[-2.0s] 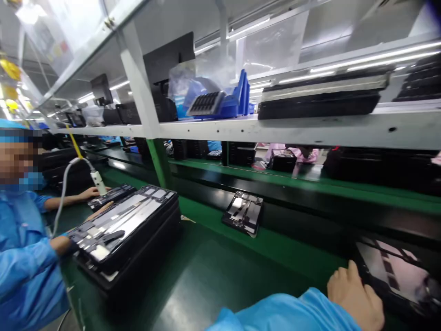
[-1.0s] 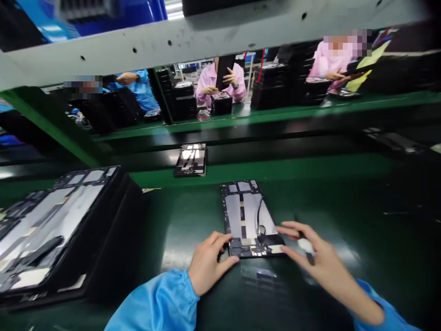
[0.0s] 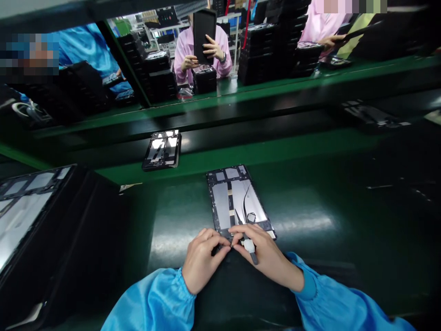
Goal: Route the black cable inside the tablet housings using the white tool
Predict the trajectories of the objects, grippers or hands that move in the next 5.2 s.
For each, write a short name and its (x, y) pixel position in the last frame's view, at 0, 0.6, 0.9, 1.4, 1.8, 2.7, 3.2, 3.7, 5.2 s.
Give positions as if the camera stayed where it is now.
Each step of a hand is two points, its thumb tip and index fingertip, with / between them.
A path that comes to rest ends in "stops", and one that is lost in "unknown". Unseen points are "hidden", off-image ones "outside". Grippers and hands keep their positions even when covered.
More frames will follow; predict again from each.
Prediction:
black tweezers with white wrap: (249, 245) (243, 248) (244, 247) (264, 255) (266, 255) (261, 257) (269, 254) (255, 252) (243, 216)
left hand: (227, 246)/(229, 246) (218, 254)/(228, 245) (218, 254)/(230, 244) (220, 254)/(230, 243) (219, 254)/(230, 243) (216, 257)/(226, 248) (235, 301)/(242, 284) (234, 298)/(242, 283) (218, 258)/(229, 248)
right hand: (237, 242)/(229, 233) (239, 243)/(225, 233) (238, 239)/(226, 229) (247, 249)/(240, 244) (250, 247)/(243, 246) (244, 254)/(238, 251) (250, 258)/(255, 260) (240, 257)/(245, 265) (227, 226)/(234, 227)

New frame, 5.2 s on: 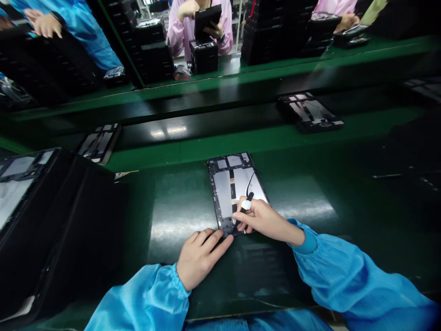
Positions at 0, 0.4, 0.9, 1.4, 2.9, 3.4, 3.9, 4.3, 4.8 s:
open tablet housing with black cable: (237, 191) (236, 192) (235, 190) (235, 191) (171, 131) stops
open tablet housing with black cable: (309, 111) (309, 111) (309, 111) (309, 111) (281, 119) (274, 197) (265, 200) (258, 200) (256, 196)
black tweezers with white wrap: (246, 205) (267, 209) (266, 211) (265, 211) (301, 135) (293, 217) (252, 233) stops
left hand: (220, 246)/(230, 236) (219, 243)/(231, 235) (221, 241)/(233, 233) (229, 241)/(238, 230) (249, 139)/(242, 134) unknown
right hand: (229, 215)/(237, 216) (250, 213)/(254, 220) (249, 215)/(254, 221) (249, 214)/(254, 221) (294, 130)/(299, 123) (277, 232)/(277, 199) (242, 234)/(232, 222) (244, 232)/(234, 221) (241, 230)/(234, 222)

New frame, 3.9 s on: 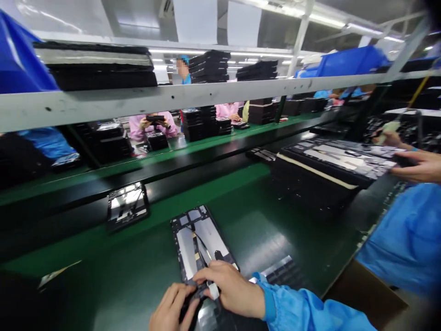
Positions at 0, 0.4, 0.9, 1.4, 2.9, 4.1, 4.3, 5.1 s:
black tweezers with white wrap: (213, 289) (215, 289) (214, 289) (212, 293) (233, 286) (228, 294) (226, 294) (206, 253)
left hand: (195, 301)/(196, 290) (194, 298)/(196, 297) (195, 299)/(197, 297) (196, 301)/(197, 304) (192, 318)/(200, 300) (188, 325)/(197, 309) outside (192, 329)/(197, 315)
right hand: (205, 296)/(192, 284) (208, 293)/(194, 282) (203, 290)/(193, 283) (207, 293)/(190, 288) (217, 285)/(210, 281) (211, 300)/(209, 300) (210, 305)/(214, 312) (192, 271)/(203, 268)

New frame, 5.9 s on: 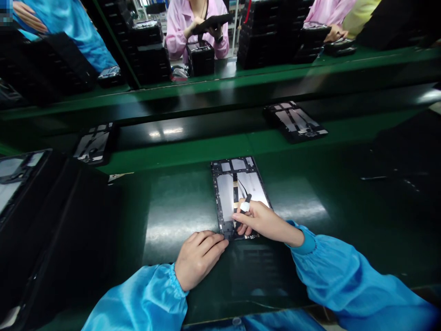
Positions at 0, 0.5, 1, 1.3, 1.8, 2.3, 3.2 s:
open tablet housing with black cable: (240, 196) (240, 196) (240, 196) (240, 196) (239, 196) (242, 196) (172, 134)
open tablet housing with black cable: (296, 120) (296, 120) (296, 120) (296, 120) (296, 120) (296, 120) (256, 123)
black tweezers with white wrap: (245, 206) (245, 208) (263, 213) (265, 214) (264, 214) (283, 195) (276, 138)
left hand: (223, 249)/(229, 243) (220, 251)/(232, 240) (220, 247)/(232, 240) (222, 246)/(234, 239) (223, 245)/(234, 237) (229, 249)/(233, 239) (240, 154)/(244, 142)
right hand: (230, 216)/(236, 219) (229, 216)/(236, 220) (249, 218)/(251, 225) (249, 217)/(253, 225) (250, 217)/(253, 224) (269, 191)/(267, 197) (273, 137)/(278, 130)

